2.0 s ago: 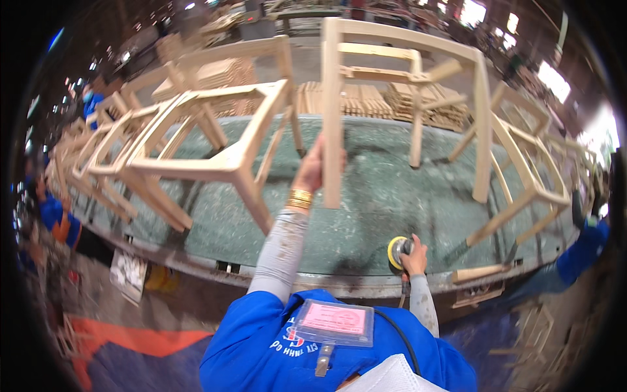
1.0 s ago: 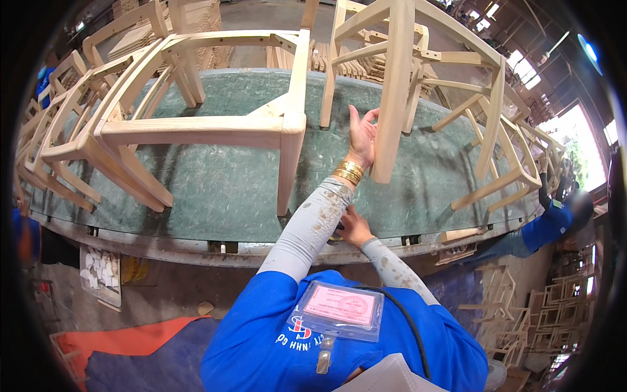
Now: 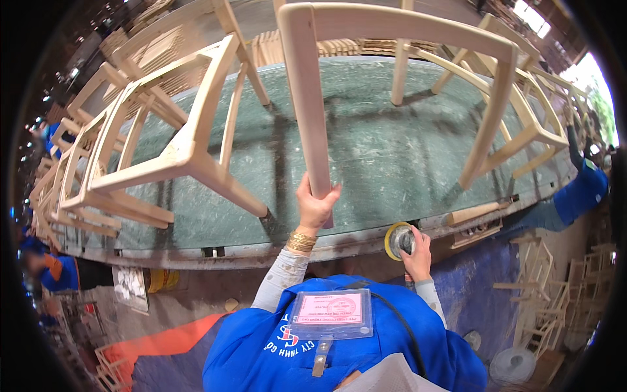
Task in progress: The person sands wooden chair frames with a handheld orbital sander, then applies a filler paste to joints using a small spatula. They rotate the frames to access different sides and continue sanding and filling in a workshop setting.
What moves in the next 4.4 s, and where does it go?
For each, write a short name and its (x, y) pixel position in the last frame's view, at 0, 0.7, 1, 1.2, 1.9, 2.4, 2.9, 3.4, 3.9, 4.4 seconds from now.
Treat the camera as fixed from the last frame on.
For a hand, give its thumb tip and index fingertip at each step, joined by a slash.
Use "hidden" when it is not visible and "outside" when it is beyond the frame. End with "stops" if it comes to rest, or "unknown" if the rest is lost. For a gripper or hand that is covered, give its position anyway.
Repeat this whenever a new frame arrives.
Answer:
orbital sander with yellow pad: (401, 241) (384, 254) (346, 246) (311, 219) (245, 109) (246, 100) (251, 98) (244, 96) (240, 101) (243, 107)
left hand: (338, 185)/(325, 178) (363, 200)/(352, 180) (288, 217)/(281, 208) (224, 223)/(220, 216) (133, 152)/(130, 144) (133, 151)/(130, 143) (135, 152)/(132, 146) stops
right hand: (402, 252)/(413, 226) (391, 264)/(392, 237) (356, 256)/(351, 230) (320, 226)/(313, 199) (247, 108)/(249, 81) (248, 107)/(245, 77) (252, 108)/(254, 79) (247, 104)/(247, 76) (243, 105)/(242, 76) (247, 110)/(250, 79)

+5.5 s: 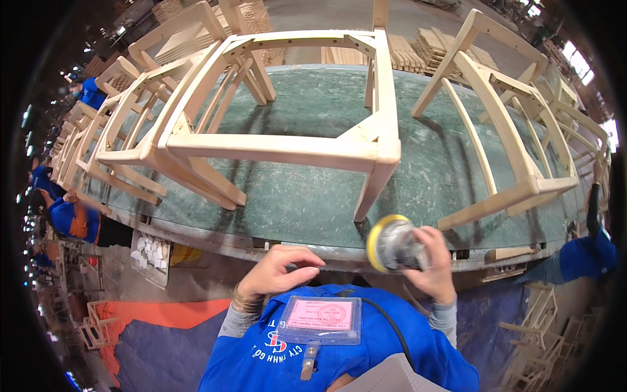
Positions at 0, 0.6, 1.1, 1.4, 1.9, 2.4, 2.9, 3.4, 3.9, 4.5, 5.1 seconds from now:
orbital sander with yellow pad: (397, 245) (300, 217) (314, 197) (317, 195) (327, 128) (366, 115) (360, 106) (372, 108) (375, 97) (369, 105) (365, 107)
left hand: (313, 271)/(320, 266) (294, 228)/(283, 210) (301, 201)/(299, 196) (305, 191)/(302, 185) (320, 132)/(317, 111) (368, 117)/(367, 96) (362, 104)/(357, 90) (372, 105)/(369, 90) (382, 97)/(383, 81) (368, 100)/(363, 89) (363, 107)/(357, 96)
right hand: (405, 263)/(415, 227) (298, 237)/(294, 205) (301, 239)/(301, 206) (303, 232)/(299, 208) (396, 158)/(419, 131) (400, 151)/(399, 139) (398, 152)/(397, 140) (398, 152)/(398, 139) (398, 152)/(397, 140) (403, 150)/(401, 137) (407, 152)/(402, 137)

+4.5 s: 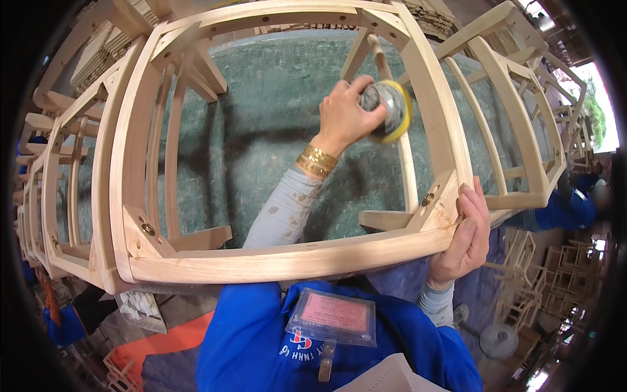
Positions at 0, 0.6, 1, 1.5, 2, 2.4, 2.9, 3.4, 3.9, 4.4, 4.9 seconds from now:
orbital sander with yellow pad: (384, 110) (376, 110) (384, 119) (316, 156) (291, 197) (302, 197) stops
wooden chair frame: (289, 140) (278, 143) (283, 141) (269, 136) (268, 154) (268, 154) (268, 154) (268, 154) (268, 154) (289, 155) (272, 204)
wooden chair frame: (86, 169) (86, 169) (86, 169) (86, 169) (86, 169) (86, 169) (98, 177) (93, 186) (82, 200) (86, 210) (86, 210)
left hand: (381, 103)/(370, 84) (372, 109)/(359, 93) (373, 115)/(361, 100) (319, 157)/(301, 142) (313, 197)/(299, 182) (250, 276)/(246, 263) (93, 249)/(77, 222) (91, 262)/(82, 258) (91, 274)/(73, 259) (153, 239)/(124, 215) (194, 278)/(152, 288)
right hand: (471, 220)/(462, 194) (473, 221)/(464, 194) (477, 218)/(468, 193) (471, 205)/(468, 178) (373, 283)/(380, 272) (396, 261)/(397, 253) (225, 294)/(222, 281) (178, 265)/(192, 262) (192, 281)/(193, 269) (369, 225)/(382, 189) (325, 273)/(341, 255)

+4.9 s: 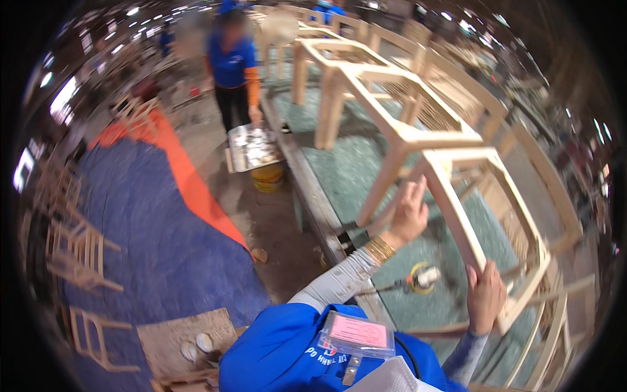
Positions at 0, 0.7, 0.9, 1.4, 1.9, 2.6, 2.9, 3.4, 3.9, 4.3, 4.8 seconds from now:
left hand: (423, 204)/(423, 175) (432, 204)/(425, 168) (431, 200)/(427, 163) (432, 201)/(428, 163) (429, 203)/(428, 167) (426, 200)/(429, 166) (431, 197)/(438, 164) (432, 203)/(428, 164) (434, 207)/(428, 166) (428, 206)/(428, 167) (425, 213)/(425, 174)

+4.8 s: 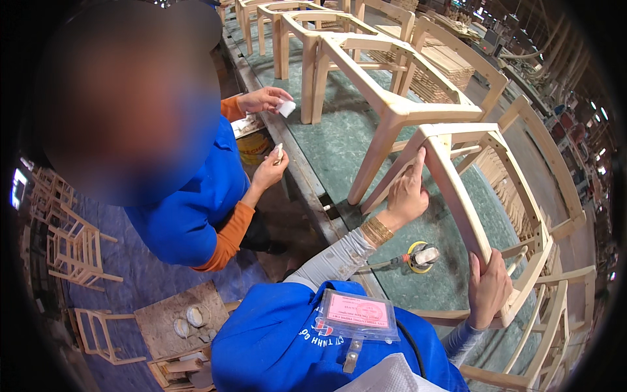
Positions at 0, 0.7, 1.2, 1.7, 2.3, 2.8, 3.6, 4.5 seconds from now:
wooden chair frame: (485, 211) (484, 209) (485, 208) (485, 204) (485, 204) (482, 201) (510, 248) (486, 213)
left hand: (420, 189)/(420, 146) (423, 178)/(423, 134) (422, 180)/(422, 135) (421, 187)/(419, 141) (470, 241)/(454, 214) (461, 242)/(442, 212) (499, 297)/(525, 286) outside
right hand: (477, 255)/(491, 253) (476, 254)/(491, 251) (475, 258)/(492, 255) (474, 257)/(491, 255) (496, 344)/(513, 347) (478, 335)/(490, 322) (270, 387)/(266, 385) (192, 330)/(191, 328)

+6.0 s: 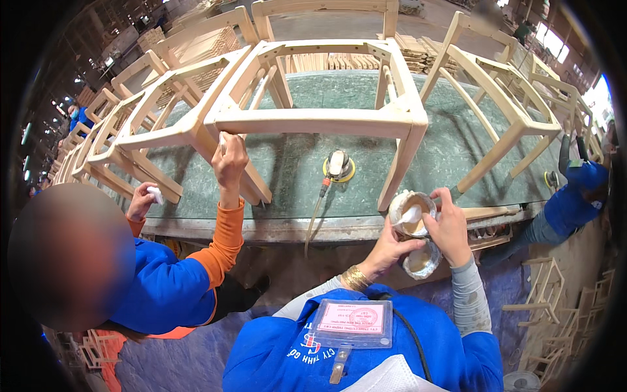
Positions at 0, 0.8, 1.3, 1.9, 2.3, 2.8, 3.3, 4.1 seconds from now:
pair of filler paste cups with white spoon: (415, 233) (349, 223) (340, 207) (334, 216) (334, 204) (300, 180) (287, 191) (262, 205)
small spatula: hidden hidden hidden hidden hidden (297, 137) (240, 110) (237, 113)
left hand: (424, 243)/(409, 203) (373, 224)/(352, 184) (340, 212)/(325, 185) (339, 220)/(319, 197) (337, 212)/(320, 185) (310, 190)/(295, 156) (305, 197)/(289, 166) (281, 208)/(268, 178)
right hand: (429, 214)/(434, 196) (374, 191)/(373, 190) (340, 179)/(342, 178) (330, 188)/(330, 185) (342, 178)/(343, 175) (316, 154)/(313, 149) (237, 104)/(241, 102) (244, 115)/(232, 108)

